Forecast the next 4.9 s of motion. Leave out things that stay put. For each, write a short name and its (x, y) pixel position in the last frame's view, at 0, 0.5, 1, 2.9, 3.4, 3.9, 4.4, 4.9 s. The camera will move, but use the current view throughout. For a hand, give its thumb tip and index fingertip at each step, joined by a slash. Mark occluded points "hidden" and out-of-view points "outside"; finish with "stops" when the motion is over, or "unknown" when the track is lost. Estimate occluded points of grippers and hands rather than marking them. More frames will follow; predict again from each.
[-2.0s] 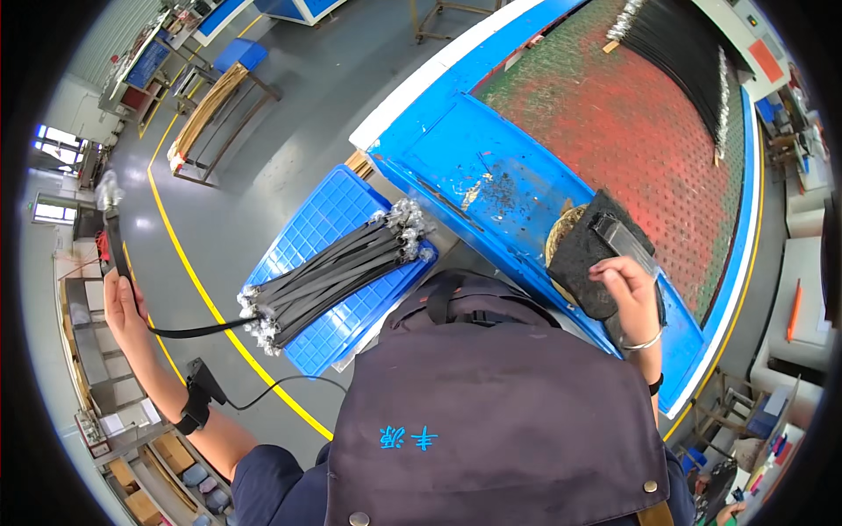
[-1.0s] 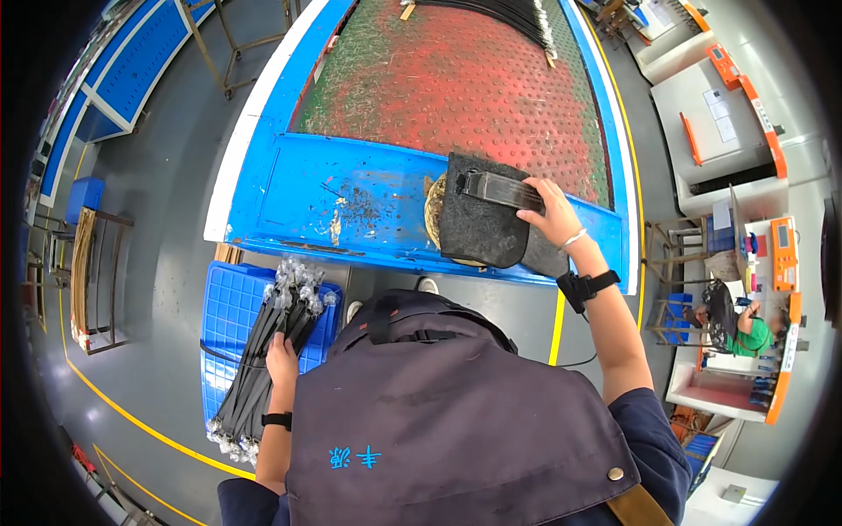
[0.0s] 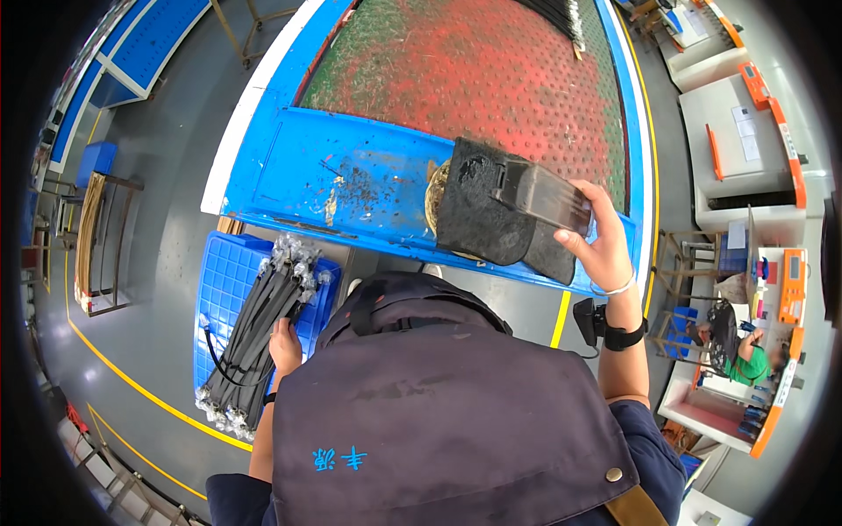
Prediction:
black strap with wrapped ends: (233, 380) (234, 376) (236, 378) (204, 367) stops
clear plastic edge-paint applicator box: (543, 196) (536, 168) (498, 144) (506, 199) (488, 177) (489, 208) (498, 156) (527, 94)
left hand: (291, 326)/(288, 322) (283, 316)/(283, 318) (288, 321)/(287, 319) (356, 260)/(357, 233) (433, 257)/(454, 231) stops
right hand: (553, 236)/(573, 185) (555, 183)/(563, 161) (519, 143)/(529, 132) (539, 217)/(544, 178) (521, 196)/(509, 156) (530, 220)/(515, 177) (527, 168)/(528, 138) (556, 119)/(561, 83)

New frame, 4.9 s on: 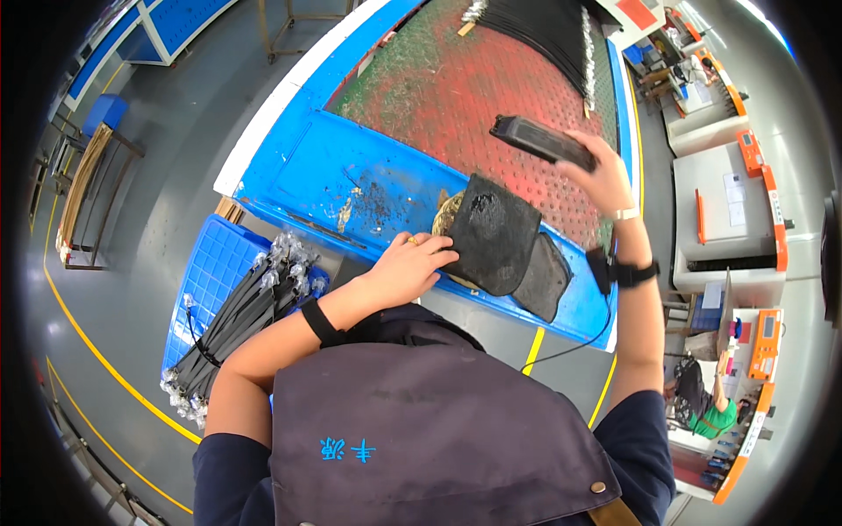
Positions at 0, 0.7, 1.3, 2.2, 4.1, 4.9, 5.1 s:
clear plastic edge-paint applicator box: (542, 142) (577, 253) (534, 210) (526, 196) (585, 226) (558, 261) (566, 277)
left hand: (432, 277)/(454, 258) (417, 267)/(426, 252) (416, 253)/(421, 244) (473, 175)/(473, 177) (467, 176)/(468, 174) (424, 255)/(416, 266) (418, 285)/(404, 291)
right hand: (562, 167)/(570, 136) (572, 305)/(617, 243) (546, 235)/(562, 200) (537, 219)/(549, 188) (597, 277)/(593, 207) (563, 308)/(596, 263) (566, 319)/(602, 280)

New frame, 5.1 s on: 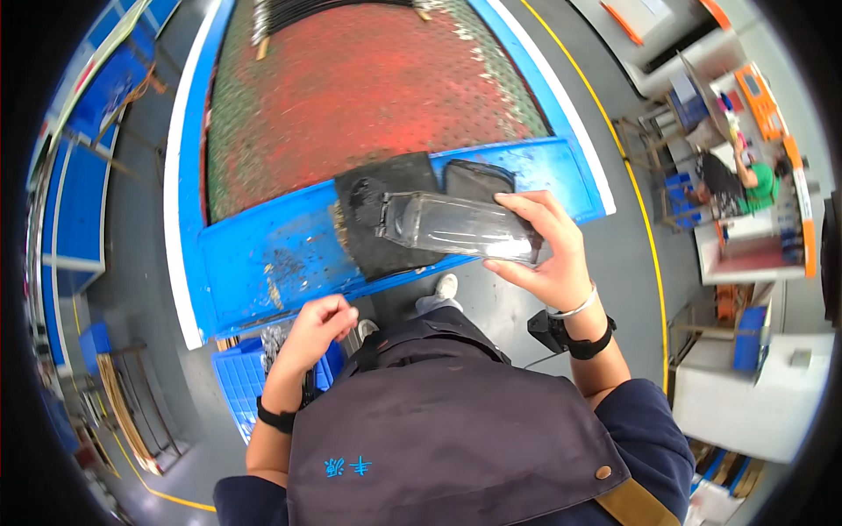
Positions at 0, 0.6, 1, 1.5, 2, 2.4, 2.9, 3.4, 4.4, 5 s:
clear plastic edge-paint applicator box: (458, 225) (655, 218) (691, 266) (725, 323) (689, 466) outside outside hidden hidden hidden
left hand: (354, 313)/(348, 325) (568, 248)/(543, 273) (636, 214)/(636, 230) (693, 269)/(695, 271) (695, 437)/(691, 441) (635, 524)/outside outside outside unknown
right hand: (491, 265)/(501, 199) (657, 243)/(672, 218) (691, 285)/(704, 273) (722, 334)/(731, 335) (686, 462)/(684, 474) (636, 523)/outside outside unknown

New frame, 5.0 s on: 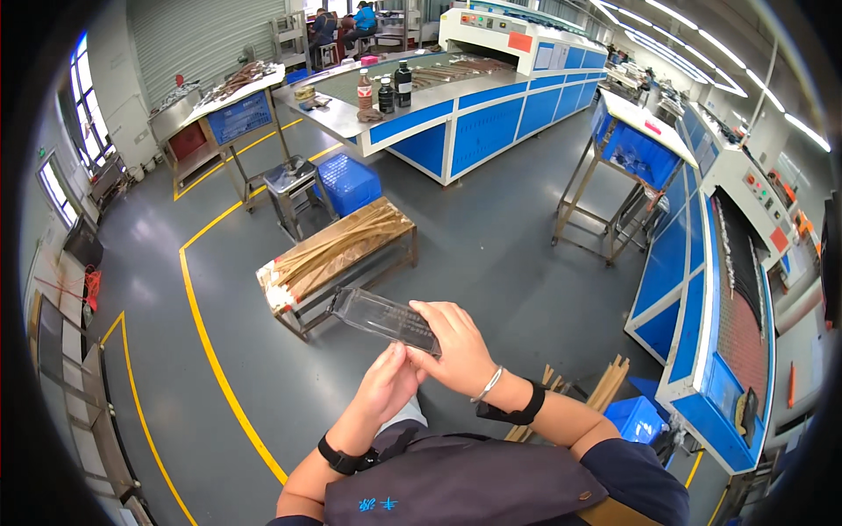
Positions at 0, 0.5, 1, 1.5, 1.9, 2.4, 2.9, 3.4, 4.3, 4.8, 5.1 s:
clear plastic edge-paint applicator box: (385, 320) (447, 179) (488, 120) (494, 94) (451, 75) (439, 76) (453, 72) (447, 77) (406, 76) stops
left hand: (396, 345)/(426, 335) (456, 183)/(463, 182) (493, 122)/(498, 126) (492, 90)/(500, 94) (450, 72)/(457, 78) (435, 73)/(436, 77) (448, 69)/(449, 74) (443, 73)/(444, 78) (404, 71)/(400, 73) stops
right hand: (410, 352)/(417, 305) (470, 190)/(479, 190) (502, 131)/(504, 138) (509, 107)/(514, 110) (480, 95)/(480, 98) (420, 64)/(416, 65) (399, 68)/(396, 66) (404, 67)/(397, 66) stops

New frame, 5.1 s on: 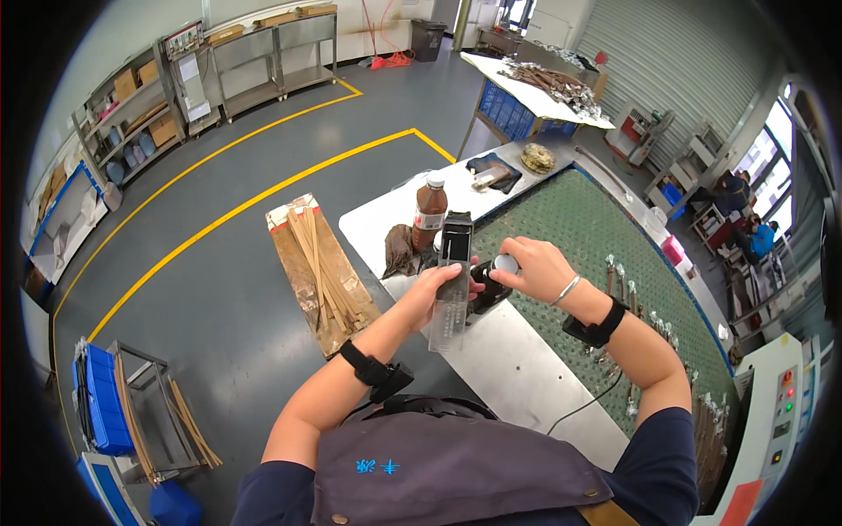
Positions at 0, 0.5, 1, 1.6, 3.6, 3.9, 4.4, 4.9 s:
clear plastic edge-paint applicator box: (451, 279) (462, 283) (429, 293) (358, 334) (380, 335) stops
large black paint bottle: (488, 285) (488, 285) (488, 285) (488, 285) (449, 275) stops
white bottle cap: (505, 266) (524, 281) (544, 305) (495, 349) stops
left hand: (460, 266)/(476, 262) (471, 269)/(490, 275) (432, 281)/(445, 295) (361, 327)/(376, 338) (391, 337)/(394, 340) stops
right hand: (497, 277)/(509, 258) (517, 296)/(521, 271) (535, 311)/(539, 300) (499, 369)/(522, 342) (474, 294)/(446, 248) stops

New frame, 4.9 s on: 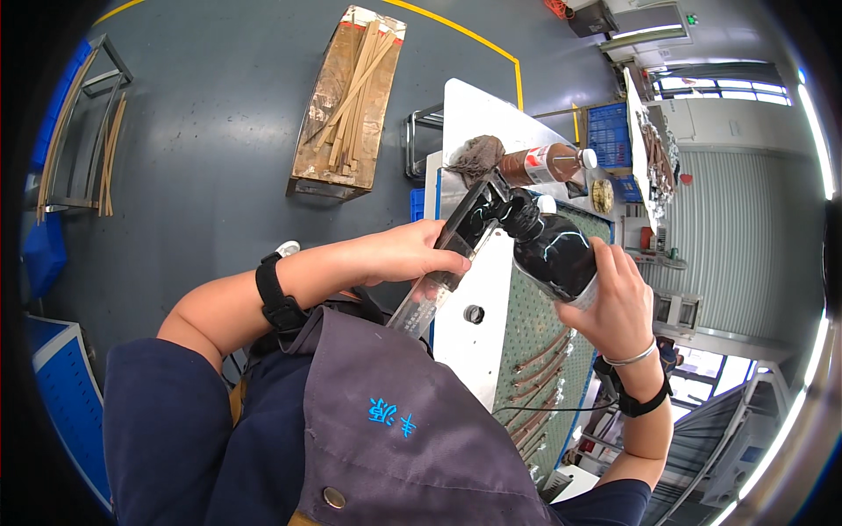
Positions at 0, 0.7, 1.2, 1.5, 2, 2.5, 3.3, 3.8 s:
clear plastic edge-paint applicator box: (450, 251) (447, 251) (447, 253) (447, 256) (453, 251) (457, 256) (485, 260) (435, 219)
large black paint bottle: (559, 256) (570, 260) (563, 267) (551, 269) (529, 262) (522, 264) (514, 255) (528, 271)
left hand: (469, 267)/(460, 267) (466, 267)/(457, 268) (469, 268)/(461, 268) (469, 270)/(461, 267) (476, 262)/(469, 259) (482, 265)/(473, 261) (513, 265)/(500, 261) (454, 213)/(450, 215)
right hand: (574, 300)/(596, 244) (582, 304)/(609, 246) (571, 308)/(599, 256) (559, 311)/(588, 259) (527, 303)/(562, 257) (511, 305)/(548, 261) (493, 288)/(535, 255) (512, 282)/(541, 272)

